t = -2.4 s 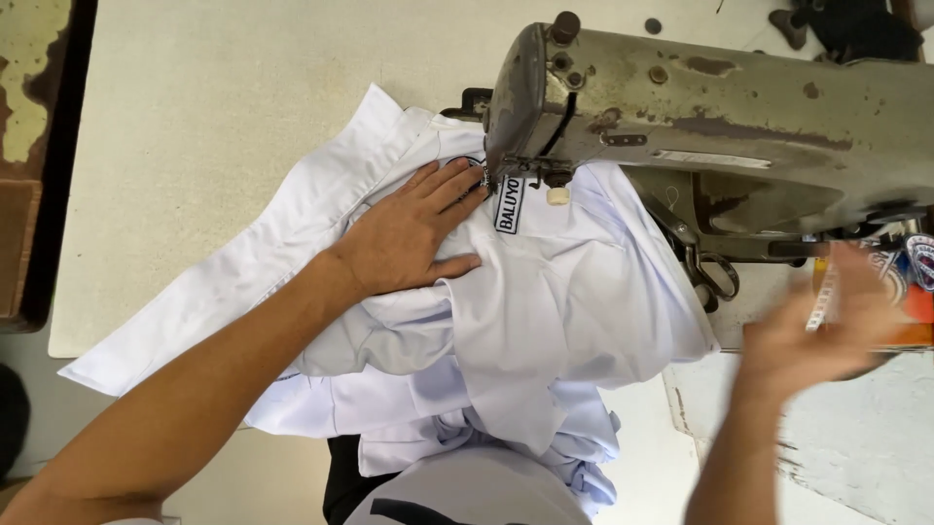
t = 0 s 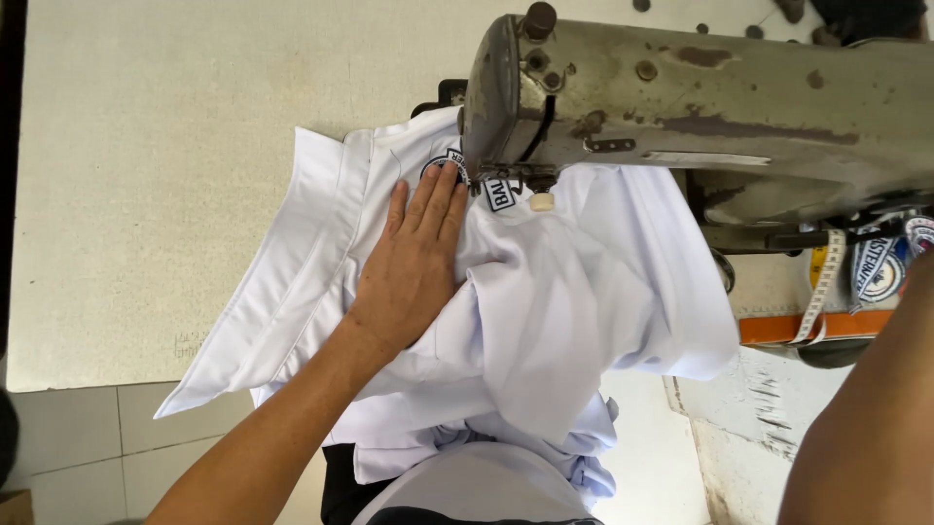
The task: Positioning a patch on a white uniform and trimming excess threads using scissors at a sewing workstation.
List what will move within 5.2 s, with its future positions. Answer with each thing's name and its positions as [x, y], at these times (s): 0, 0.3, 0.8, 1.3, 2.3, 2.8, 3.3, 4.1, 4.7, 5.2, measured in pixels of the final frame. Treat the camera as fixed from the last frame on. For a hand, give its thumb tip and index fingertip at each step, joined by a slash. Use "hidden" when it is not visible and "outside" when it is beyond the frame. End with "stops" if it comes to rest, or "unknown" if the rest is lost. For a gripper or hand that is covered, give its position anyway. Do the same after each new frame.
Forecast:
white uniform shirt with patches: [489, 277] [490, 290] [474, 278] [518, 270] [550, 255] [548, 247] [555, 256] [549, 243] [529, 238] [537, 233]
left hand: [494, 259]/[462, 183] [465, 242]/[463, 189] [456, 244]/[456, 177] [470, 254]/[465, 229] [506, 268]/[474, 194] [507, 268]/[474, 193] [504, 251]/[471, 196] [471, 266]/[452, 169] [465, 270]/[472, 203] [449, 277]/[471, 207]

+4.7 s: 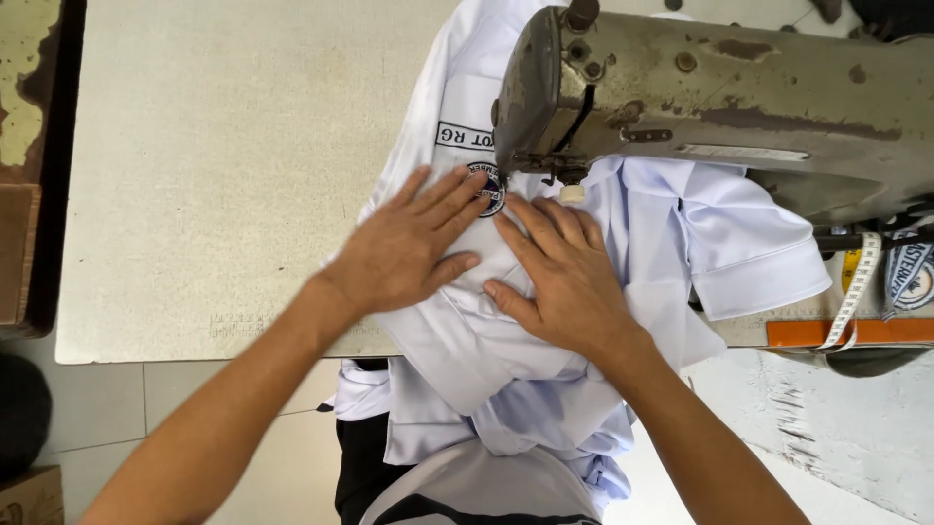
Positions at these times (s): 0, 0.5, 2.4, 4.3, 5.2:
white uniform shirt with patches: [547, 233] [556, 228] [560, 241] [557, 213] [528, 207]
left hand: [482, 264]/[491, 198] [467, 270]/[491, 202] [502, 249]/[491, 189] [518, 261]/[493, 174] [521, 228]/[491, 148]
right hand: [488, 285]/[496, 218] [475, 277]/[492, 209] outside outside [763, 253]/[754, 206]

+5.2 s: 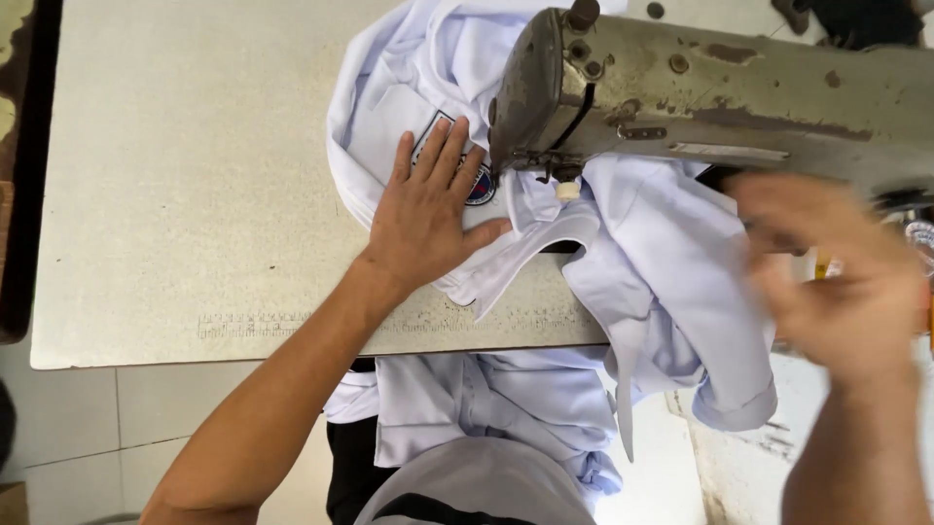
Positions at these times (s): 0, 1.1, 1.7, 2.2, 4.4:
white uniform shirt with patches: [518, 204] [524, 205] [475, 167] [474, 166] [470, 155]
left hand: [512, 224]/[481, 146] [474, 160]/[477, 129] [478, 232]/[425, 163] [427, 192]/[421, 195] [446, 168]/[459, 127]
right hand: [746, 243]/[737, 199] [806, 262]/[895, 221] [631, 184]/[635, 174] [500, 290]/[500, 250] [693, 262]/[741, 211]

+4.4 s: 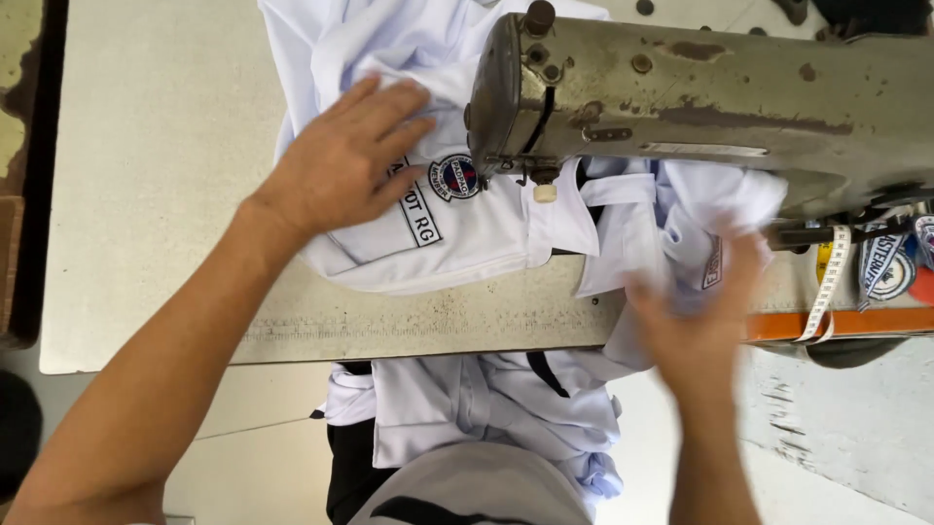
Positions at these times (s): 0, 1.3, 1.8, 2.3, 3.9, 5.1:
white uniform shirt with patches: [452, 160] [413, 161] [410, 157] [404, 166] [385, 185] [385, 163]
left hand: [429, 174]/[441, 133] [459, 254]/[481, 199] [481, 246]/[481, 190] [461, 271]/[477, 207] [506, 279]/[499, 209] [510, 233]/[470, 168]
right hand: [680, 263]/[728, 209] [896, 215]/[895, 177] unknown

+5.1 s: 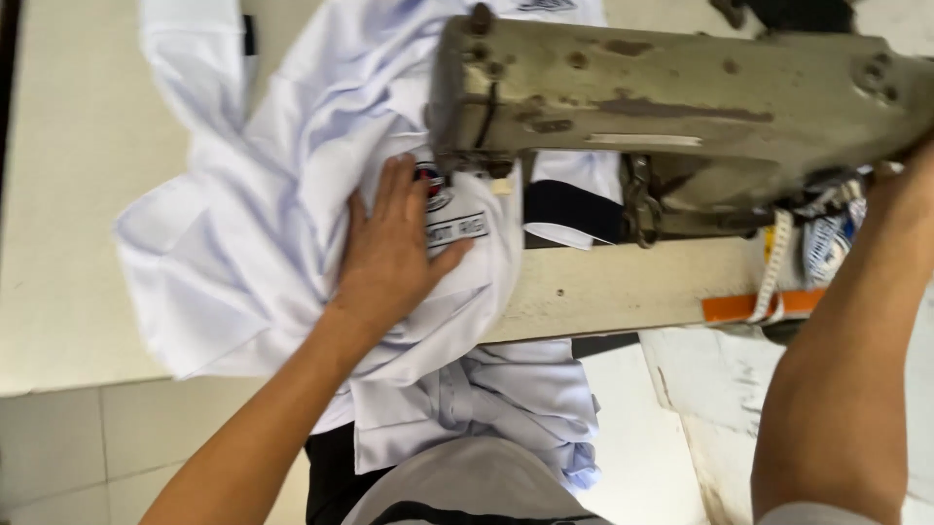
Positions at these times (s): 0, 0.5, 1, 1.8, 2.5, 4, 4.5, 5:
white uniform shirt with patches: [336, 182] [297, 210] [284, 230] [276, 241] [296, 225] [300, 232] stops
large metal scissors: [641, 193] [640, 188] [661, 276] [502, 309] [478, 355] [457, 351] [445, 343] [443, 349]
left hand: [466, 246]/[423, 184] [387, 328]/[387, 239] [427, 190]/[442, 244] [369, 184]/[432, 237] [390, 255]/[387, 260] [388, 286]/[371, 268] [351, 257]/[352, 262] [364, 256]/[358, 259]

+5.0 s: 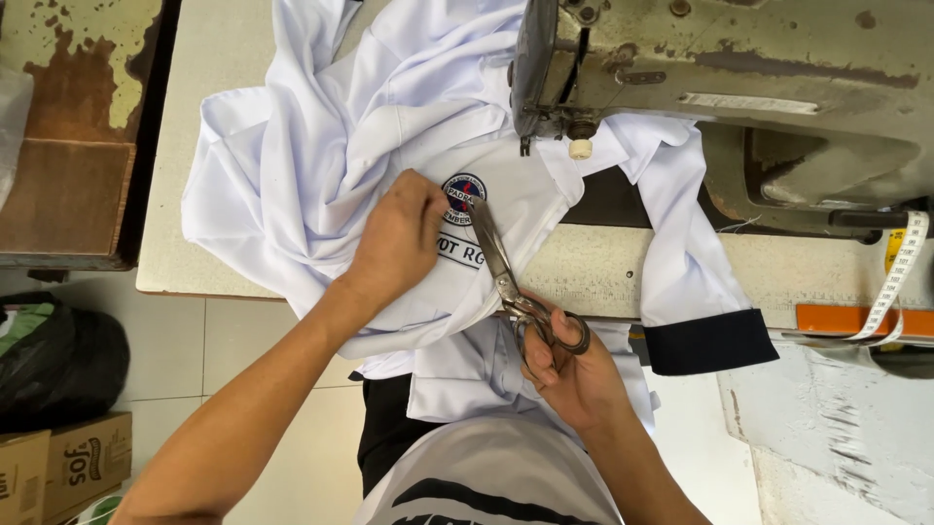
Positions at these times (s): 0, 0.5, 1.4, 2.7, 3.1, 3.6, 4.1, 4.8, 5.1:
white uniform shirt with patches: [394, 168] [387, 169] [386, 171] [379, 157] [389, 150] [391, 160] [395, 158] [387, 149] [387, 152]
large metal scissors: [508, 289] [560, 289] [505, 301] [681, 215] [681, 203] [681, 203] [687, 215] [678, 202] [678, 202]
left hand: [444, 197]/[438, 201] [458, 198]/[460, 202] [442, 183]/[430, 188] [468, 154]/[467, 167] [491, 158]/[489, 158] [407, 56]/[402, 59] [409, 163]/[398, 169] [482, 115]/[482, 122] [429, 114]/[419, 127]
right hand: [557, 306]/[528, 334] [562, 349]/[570, 295] [541, 335]/[520, 302] [655, 272]/[671, 234] [482, 203]/[502, 198] [483, 201]/[496, 198] [659, 279]/[678, 244] [432, 250]/[433, 208] [486, 251]/[484, 218]

